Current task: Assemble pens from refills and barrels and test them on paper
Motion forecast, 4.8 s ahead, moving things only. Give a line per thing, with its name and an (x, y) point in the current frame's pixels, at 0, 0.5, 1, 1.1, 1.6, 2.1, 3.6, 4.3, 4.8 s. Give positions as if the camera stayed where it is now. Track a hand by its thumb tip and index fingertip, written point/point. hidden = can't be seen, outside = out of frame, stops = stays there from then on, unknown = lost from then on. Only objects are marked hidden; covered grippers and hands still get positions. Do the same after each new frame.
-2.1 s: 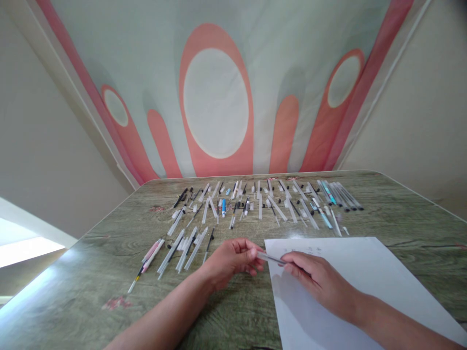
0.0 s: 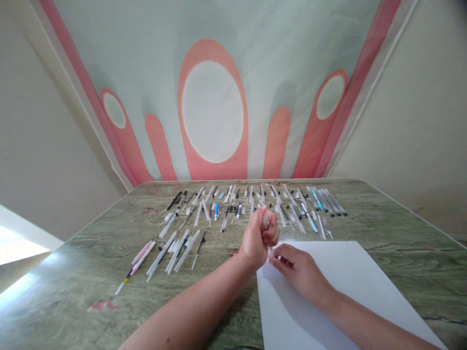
translucent pen with black end: (268, 231) (334, 186) (338, 203) (336, 204) (329, 206) stops
translucent pen barrel: (187, 251) (187, 251) (187, 251) (187, 251) (187, 251) (187, 251) (200, 244) (241, 262) (221, 237)
thin black ink refill: (198, 250) (198, 250) (198, 250) (198, 250) (198, 250) (198, 250) hidden (248, 252) (255, 239)
left hand: (267, 209)/(276, 225) (269, 301)/(281, 288) (268, 316)/(277, 302) (268, 318)/(277, 302) (212, 239)/(215, 240) (185, 245)/(182, 246) (195, 255)/(195, 256) (244, 267)/(241, 272) (222, 234)/(225, 237)
right hand: (272, 259)/(273, 265) (342, 209)/(341, 206) (347, 213)/(348, 210) (344, 213)/(345, 209) (301, 216)/(299, 216) (254, 253)/(250, 257) (255, 254)/(250, 259) (244, 261)/(248, 276) (254, 244)/(254, 252)

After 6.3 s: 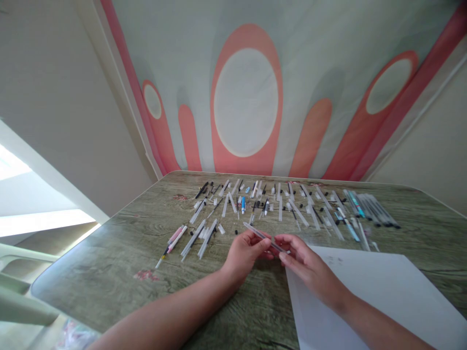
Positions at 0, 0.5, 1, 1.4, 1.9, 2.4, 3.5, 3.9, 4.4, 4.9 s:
translucent pen barrel: (263, 237) (253, 229) (262, 238) (262, 238) (262, 238) (261, 236) (262, 238) (223, 208) (221, 209) (262, 236)
small black pen end cap: (236, 232) (236, 232) (236, 232) (236, 232) (236, 232) (236, 232) (236, 232) (236, 232) (260, 238) (292, 247)
left hand: (270, 239)/(268, 238) (257, 229)/(256, 228) (266, 237)/(264, 237) (266, 237)/(264, 238) (267, 238)/(265, 238) (268, 237)/(264, 235) (265, 237)/(265, 238) (230, 208)/(231, 209) (228, 209)/(229, 209) (265, 235)/(266, 237)
right hand: (283, 253)/(277, 240) (288, 248)/(284, 246) (284, 256)/(279, 251) (283, 255)/(282, 263) (284, 255)/(282, 261) (283, 254)/(284, 257) (282, 259)/(282, 256) (261, 249)/(259, 250) (246, 236)/(245, 236) (295, 250)/(291, 247)

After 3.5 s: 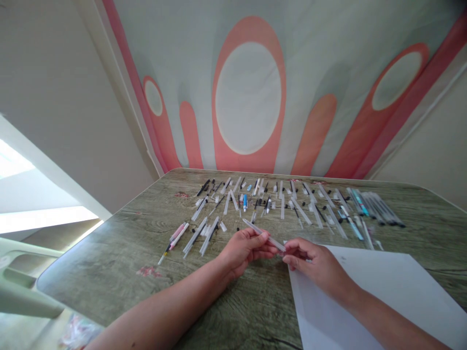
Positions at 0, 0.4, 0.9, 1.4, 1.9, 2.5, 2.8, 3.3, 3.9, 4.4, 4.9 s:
translucent pen barrel: (264, 235) (226, 205) (223, 206) (264, 233) (267, 237) stops
small black pen end cap: (238, 229) (238, 229) (262, 236) (295, 244) (295, 245) (296, 245) (294, 247) stops
left hand: (267, 234)/(267, 235) (233, 206)/(233, 206) (231, 206)/(231, 207) (268, 233)/(269, 234) (271, 236)/(272, 238) (272, 238)/(274, 241) (272, 238)/(273, 242) stops
right hand: (285, 257)/(284, 253) (263, 246)/(261, 247) (248, 233)/(247, 233) (298, 248)/(294, 245) (295, 250)/(293, 246) (295, 252)/(293, 247) (295, 253)/(293, 250) (296, 256)/(290, 254) (294, 255)/(296, 268) (294, 255)/(292, 255) (295, 256)/(294, 253)

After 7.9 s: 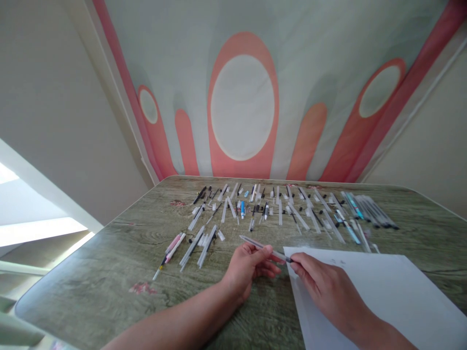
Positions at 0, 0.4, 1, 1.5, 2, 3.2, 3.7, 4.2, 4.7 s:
left hand: (271, 247)/(276, 256) (274, 249)/(276, 257) (272, 248)/(277, 257) (273, 249)/(276, 257) (273, 250)/(275, 258) (274, 250)/(275, 258) (274, 251)/(274, 258) (274, 250)/(274, 257) (264, 240)/(269, 248)
right hand: (296, 268)/(291, 265) (294, 268)/(295, 277) (296, 267)/(293, 271) (294, 265)/(300, 284) (294, 266)/(300, 282) (294, 267)/(302, 284) (294, 266)/(302, 285) (293, 266)/(300, 285) (294, 269)/(297, 279)

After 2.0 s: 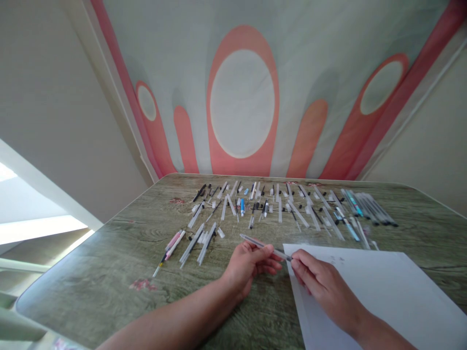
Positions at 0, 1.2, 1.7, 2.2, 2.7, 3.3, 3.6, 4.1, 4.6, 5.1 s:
translucent pen barrel: (266, 247) (266, 247) (266, 247) (266, 246) (269, 243) (302, 284) (326, 282) (385, 248) (363, 268) (356, 269)
small black pen end cap: (290, 259) (290, 260) (290, 260) (289, 257) (291, 257) (329, 314) (354, 308) (445, 267) (399, 275) (387, 276)
left hand: (273, 247)/(275, 254) (274, 247)/(275, 255) (274, 248)/(274, 255) (274, 247)/(274, 253) (264, 237)/(269, 245) (292, 267)/(295, 278) (303, 288)/(304, 302) outside/(320, 310) (309, 340)/(318, 303) (308, 335)/(316, 303)
right hand: (294, 263)/(300, 279) (294, 264)/(301, 280) (294, 262)/(301, 282) (293, 262)/(299, 282) (294, 266)/(296, 276) (287, 283)/(274, 252) (298, 265)/(286, 252) (340, 233)/(331, 230) (329, 262)/(330, 266) (325, 263)/(326, 267)

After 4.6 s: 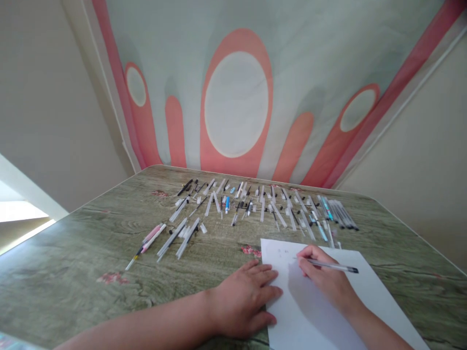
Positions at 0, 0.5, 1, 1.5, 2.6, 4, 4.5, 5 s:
translucent pen barrel: (327, 264) (321, 265) (321, 265) (322, 264) (333, 265) (316, 249) (282, 273) (275, 270)
small black pen end cap: (353, 270) (344, 271) (344, 270) (345, 269) (357, 275) (343, 265) (299, 307) hidden
left hand: (275, 328)/(286, 296) (275, 324)/(285, 296) (275, 321)/(285, 295) (275, 319)/(285, 295) (257, 275)/(265, 266) (244, 231)/(243, 237) (252, 242)/(251, 249) (255, 245)/(255, 251)
right hand: (299, 259)/(300, 263) (297, 260)/(297, 264) (297, 261)/(297, 265) (298, 259)/(298, 264) (304, 253)/(303, 254) (321, 253)/(299, 238) (280, 265)/(273, 260) (275, 273)/(267, 261)

